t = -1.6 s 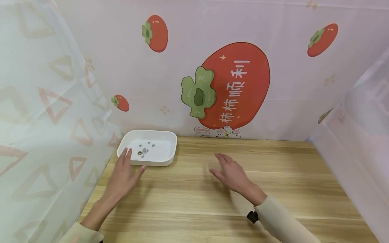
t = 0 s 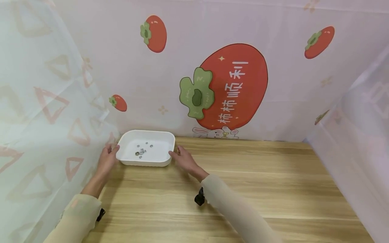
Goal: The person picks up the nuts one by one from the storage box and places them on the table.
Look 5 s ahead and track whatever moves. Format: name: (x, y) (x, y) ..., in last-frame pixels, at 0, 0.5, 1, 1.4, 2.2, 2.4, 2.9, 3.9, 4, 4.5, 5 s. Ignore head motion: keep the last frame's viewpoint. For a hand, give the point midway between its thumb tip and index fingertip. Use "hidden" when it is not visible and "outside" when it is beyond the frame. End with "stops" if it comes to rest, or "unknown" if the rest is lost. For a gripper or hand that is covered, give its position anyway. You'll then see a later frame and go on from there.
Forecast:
white plastic storage box: (145, 148) (145, 148) (145, 148) (147, 148) (158, 150) (164, 152) (180, 157) (203, 173) (204, 174) (208, 180) (208, 183)
left hand: (109, 145) (113, 146) (112, 147) (114, 148) (126, 152) (133, 154) (150, 160) (173, 179) (174, 180) (177, 186) (178, 189)
right hand: (170, 148) (168, 145) (167, 146) (169, 146) (181, 147) (188, 149) (205, 155) (229, 173) (230, 174) (234, 180) (234, 184)

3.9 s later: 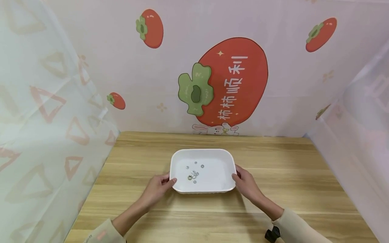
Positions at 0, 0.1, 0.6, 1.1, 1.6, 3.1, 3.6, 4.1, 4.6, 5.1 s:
white plastic storage box: (203, 171) (204, 172) (208, 178) stops
small silver hex nut: (202, 166) (202, 166) (202, 166) (202, 166) (202, 166) (202, 166) (202, 166) (202, 166) (202, 166) (204, 174)
left hand: (173, 177) (174, 178) (177, 184) (178, 187) (178, 187) (185, 184) stops
right hand: (229, 170) (230, 171) (235, 177) (235, 181) (234, 181) (230, 166) (217, 167) (210, 172) (206, 176) (206, 176)

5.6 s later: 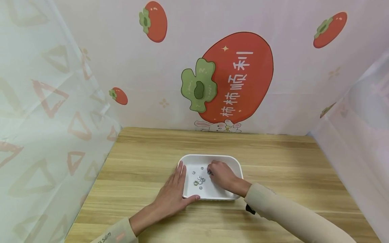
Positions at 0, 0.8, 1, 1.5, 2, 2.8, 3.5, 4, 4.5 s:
small silver hex nut: (209, 172) (209, 174) (209, 174) (210, 171) (213, 168) (216, 166) (226, 164) (237, 163) (250, 161)
right hand: (207, 175) (208, 177) (208, 176) (209, 172) (210, 171) (213, 169) (224, 165) (234, 165) (248, 163)

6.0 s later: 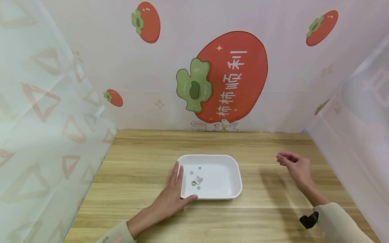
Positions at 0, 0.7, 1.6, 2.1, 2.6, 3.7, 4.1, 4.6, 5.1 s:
small silver hex nut: (278, 156) (288, 157) (293, 162) (291, 167) stops
right hand: (276, 156) (287, 157) (292, 164) (292, 168) (293, 170) (294, 172) (297, 172) (297, 170) (279, 159)

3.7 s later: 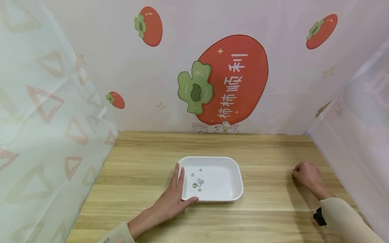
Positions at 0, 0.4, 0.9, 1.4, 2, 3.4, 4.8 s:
right hand: (295, 174) (298, 174) (298, 172) (280, 161) (263, 158) (227, 168) (204, 181)

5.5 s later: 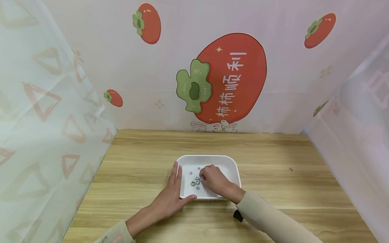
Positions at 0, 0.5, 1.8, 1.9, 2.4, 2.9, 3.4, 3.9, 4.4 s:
small silver hex nut: (201, 180) (200, 179) (203, 175) (204, 174) (206, 170) (208, 168) (212, 167) (218, 165) (228, 162)
right hand: (200, 181) (198, 182) (200, 176) (200, 175) (202, 172) (205, 171) (209, 170) (215, 168) (225, 164)

